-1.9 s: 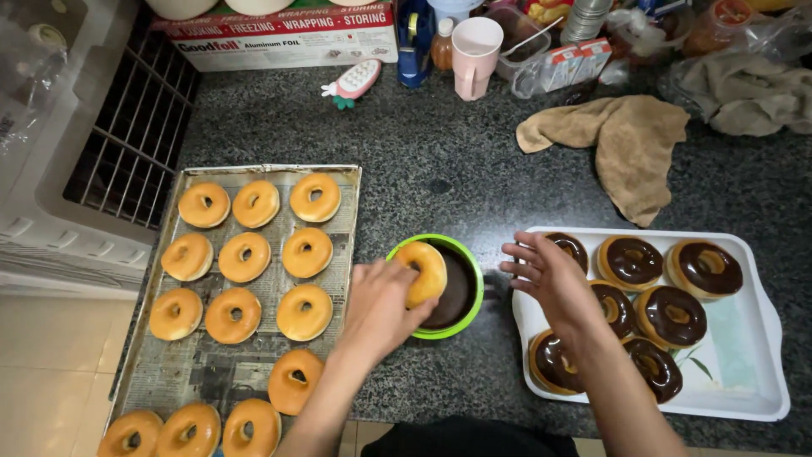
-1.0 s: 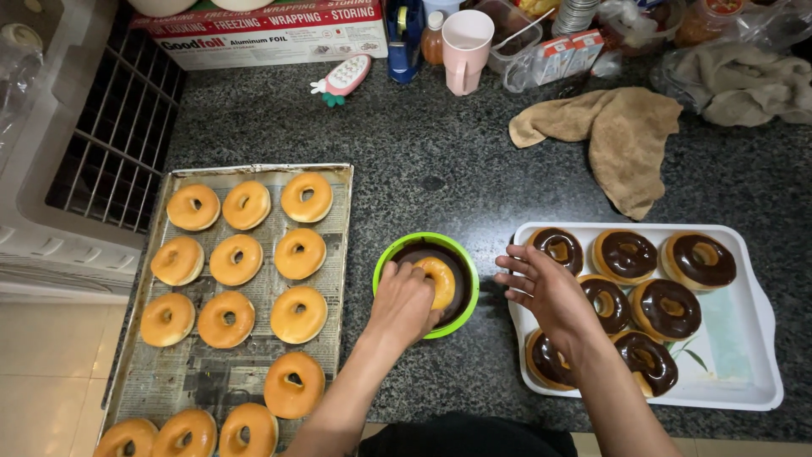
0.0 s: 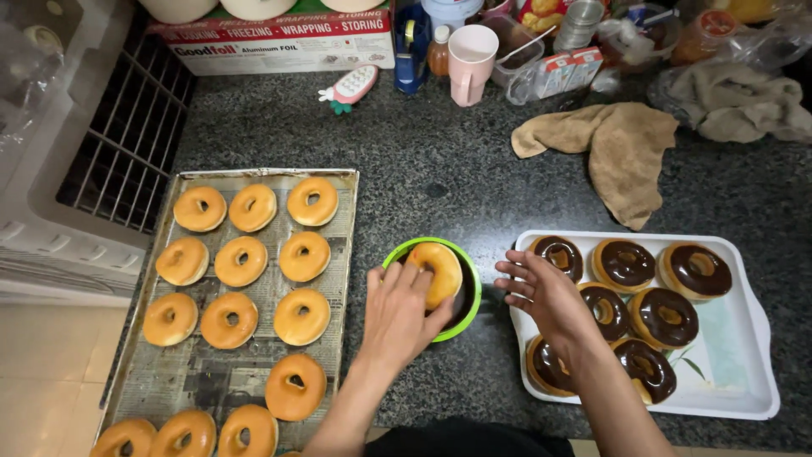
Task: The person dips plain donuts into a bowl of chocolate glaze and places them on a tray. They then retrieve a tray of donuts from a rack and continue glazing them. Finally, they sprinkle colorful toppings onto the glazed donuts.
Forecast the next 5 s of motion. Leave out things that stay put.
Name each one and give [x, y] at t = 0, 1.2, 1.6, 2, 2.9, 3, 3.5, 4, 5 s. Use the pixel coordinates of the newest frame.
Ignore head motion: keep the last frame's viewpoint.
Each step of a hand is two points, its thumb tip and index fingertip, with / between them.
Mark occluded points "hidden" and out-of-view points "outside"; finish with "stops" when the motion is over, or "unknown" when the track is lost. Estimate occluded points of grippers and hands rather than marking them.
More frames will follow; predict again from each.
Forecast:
ring donut: [434, 273] [407, 297] [587, 340] [742, 376] [733, 369] stops
left hand: [453, 303]/[431, 282] [380, 306]/[386, 305] [532, 342]/[527, 332] [685, 391]/[683, 372] [703, 424]/[672, 382] [691, 398]/[671, 365] [496, 371]/[516, 323] [541, 254]/[546, 211] [587, 221]/[591, 163]
right hand: [526, 253]/[507, 253] [465, 296]/[445, 281] [644, 338]/[614, 314] [780, 360]/[746, 348] [753, 326]/[723, 317] [757, 320]/[730, 315] [651, 290]/[619, 288] [644, 245]/[619, 245] [579, 155]/[534, 138]

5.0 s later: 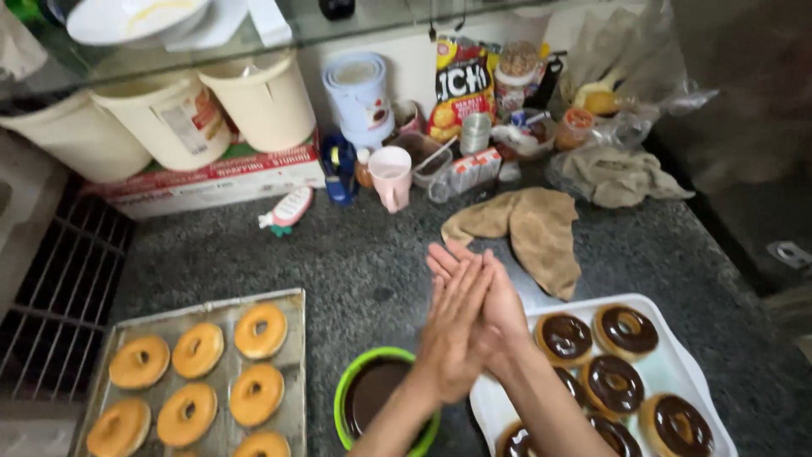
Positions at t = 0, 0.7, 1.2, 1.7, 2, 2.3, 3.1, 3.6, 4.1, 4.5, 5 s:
clear plastic sprinkles jar: [521, 48] [521, 48] [521, 48] [521, 48] [521, 48] [526, 52] [605, 76] outside outside outside outside
round white jar lid: [529, 13] [529, 13] [529, 13] [529, 13] [529, 13] [551, 25] [629, 68] outside outside [796, 379] [750, 344]
left hand: [493, 330]/[492, 268] [592, 194]/[557, 208] [739, 297]/[736, 253] [611, 216]/[582, 177] [587, 128]/[570, 109] [541, 61]/[522, 33] [649, 104]/[631, 26] outside outside outside/[763, 365] [769, 368]/[759, 366]
right hand: [486, 254]/[448, 242] [667, 239]/[644, 228] [750, 302]/[687, 289] [660, 339]/[640, 364] [632, 315]/[631, 296] [632, 330]/[629, 305] [624, 334]/[634, 285] [799, 390]/[768, 317] outside outside outside

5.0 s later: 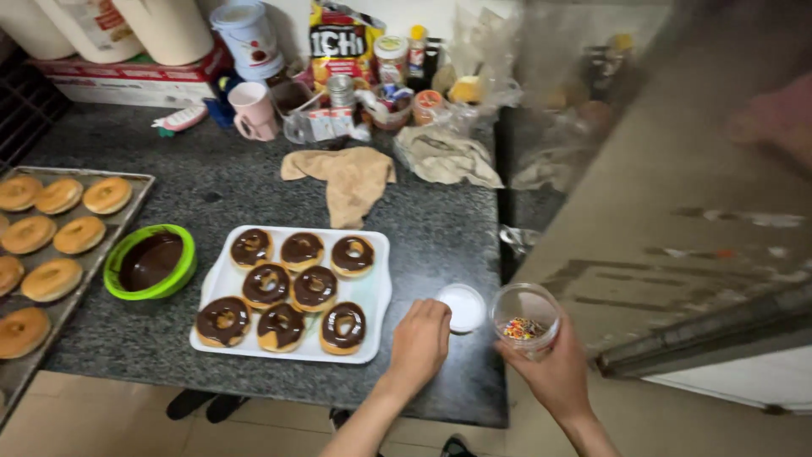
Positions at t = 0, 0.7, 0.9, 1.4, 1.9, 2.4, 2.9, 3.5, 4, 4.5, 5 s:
clear plastic sprinkles jar: [527, 320] [434, 275] [427, 274] [378, 233] [291, 226] [285, 253] [271, 244] [282, 241] [276, 238] [262, 242] [240, 260]
left hand: [448, 319]/[444, 317] [374, 220]/[372, 219] [372, 213]/[374, 220] [335, 190]/[349, 172] [296, 254]/[318, 224] [325, 281]/[333, 272] [236, 221]/[244, 220] [234, 216]/[244, 217] [242, 224]/[255, 226] [215, 228]/[230, 222] [272, 286]/[284, 279]
right hand: [497, 346]/[538, 307] [411, 301]/[472, 284] [408, 302]/[471, 272] [382, 267]/[417, 219] [308, 260]/[329, 206] [296, 293]/[311, 236] [280, 284]/[311, 229] [288, 282]/[323, 228] [282, 278]/[319, 224] [278, 284]/[300, 226] [252, 306]/[263, 246]

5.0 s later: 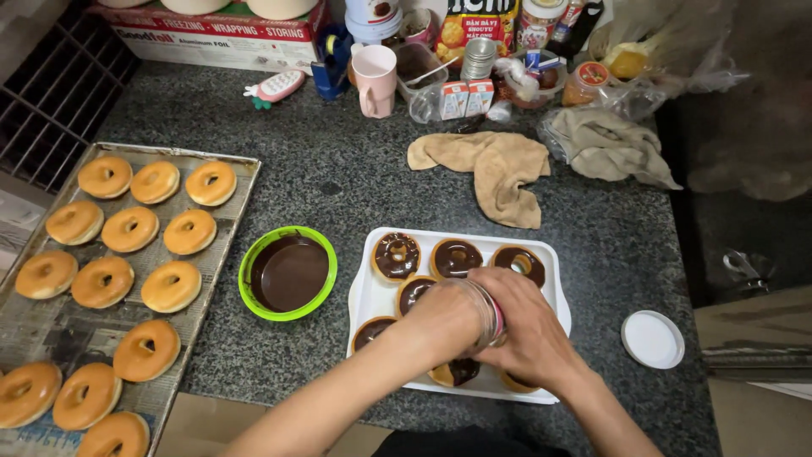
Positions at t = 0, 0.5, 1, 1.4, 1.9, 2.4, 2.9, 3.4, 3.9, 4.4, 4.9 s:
clear plastic sprinkles jar: [485, 314] [480, 291] [491, 287] [495, 286] [505, 283] [499, 324] [530, 313] [558, 297] [554, 292] [546, 290] [526, 325]
left hand: [464, 320]/[474, 310] [415, 248]/[419, 253] [387, 258]/[396, 254] [383, 254]/[391, 249] [383, 259]/[399, 253] [496, 330]/[507, 324] [518, 300]/[526, 297] [466, 241]/[472, 237] [447, 235]/[456, 233] [438, 243]/[449, 241] [511, 330]/[527, 322]
right hand: [459, 352]/[471, 280] [466, 330]/[495, 260] [472, 330]/[512, 255] [471, 325]/[513, 249] [484, 326]/[527, 250] [490, 366]/[490, 288] [514, 348]/[551, 283] [533, 335]/[589, 275] [530, 330]/[585, 269] [524, 330]/[576, 264] [515, 364]/[521, 287]

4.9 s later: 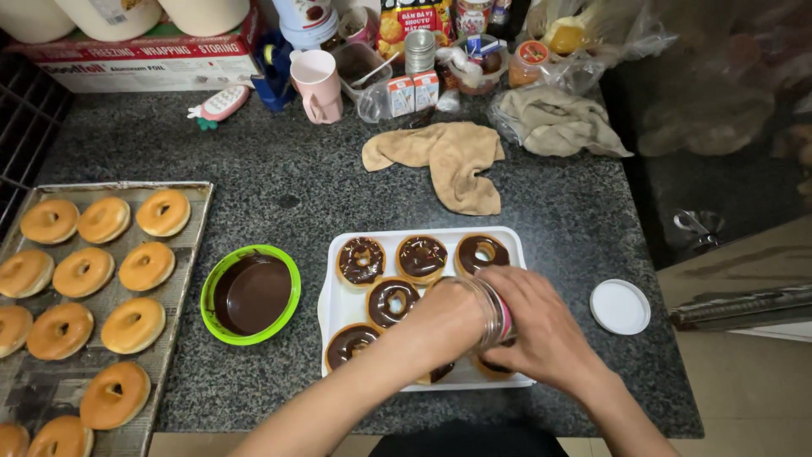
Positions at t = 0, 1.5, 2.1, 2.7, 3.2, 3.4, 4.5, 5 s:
clear plastic sprinkles jar: [491, 312] [521, 279] [546, 344] [582, 317] [577, 302] [576, 300] [554, 336] [554, 313]
left hand: [479, 319]/[494, 309] [399, 252]/[408, 249] [537, 351]/[541, 344] [559, 296]/[562, 298] [494, 242]/[497, 241] [490, 257]/[499, 251] [535, 344]/[537, 330] [525, 283]/[530, 280]
right hand: [486, 352]/[481, 275] [502, 320]/[548, 251] [534, 381]/[536, 308] [580, 359]/[585, 282] [567, 340]/[597, 274] [563, 336]/[593, 274] [549, 371]/[544, 300] [549, 351]/[563, 281]

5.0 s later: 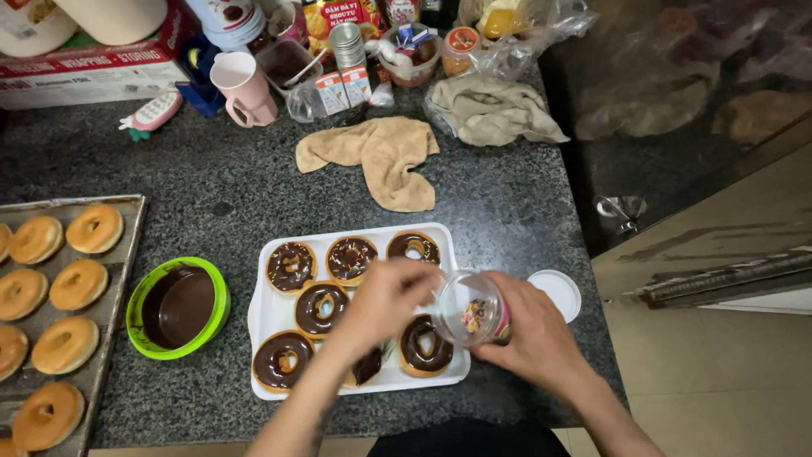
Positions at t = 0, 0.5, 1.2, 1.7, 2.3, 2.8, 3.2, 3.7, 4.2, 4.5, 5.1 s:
clear plastic sprinkles jar: [475, 310] [485, 302] [492, 301] [476, 340] [446, 337] [439, 319] [439, 317] [435, 314] [423, 340] [424, 356] [415, 330]
left hand: [438, 282]/[445, 278] [382, 245]/[389, 236] [384, 250]/[398, 237] [470, 348]/[472, 330] [437, 342]/[439, 342] [319, 292]/[327, 281] [293, 292]/[300, 283] [290, 306]/[302, 297] [412, 360]/[426, 340] [424, 358]/[429, 356] [325, 294]/[332, 288]
right hand: [470, 348]/[482, 277] [477, 343]/[498, 270] [483, 340]/[507, 270] [478, 378]/[470, 302] [445, 377]/[440, 304] [445, 362]/[446, 283] [443, 360]/[447, 280] [440, 358]/[442, 276] [427, 381]/[410, 304] [427, 393]/[405, 321] [419, 370]/[414, 293]

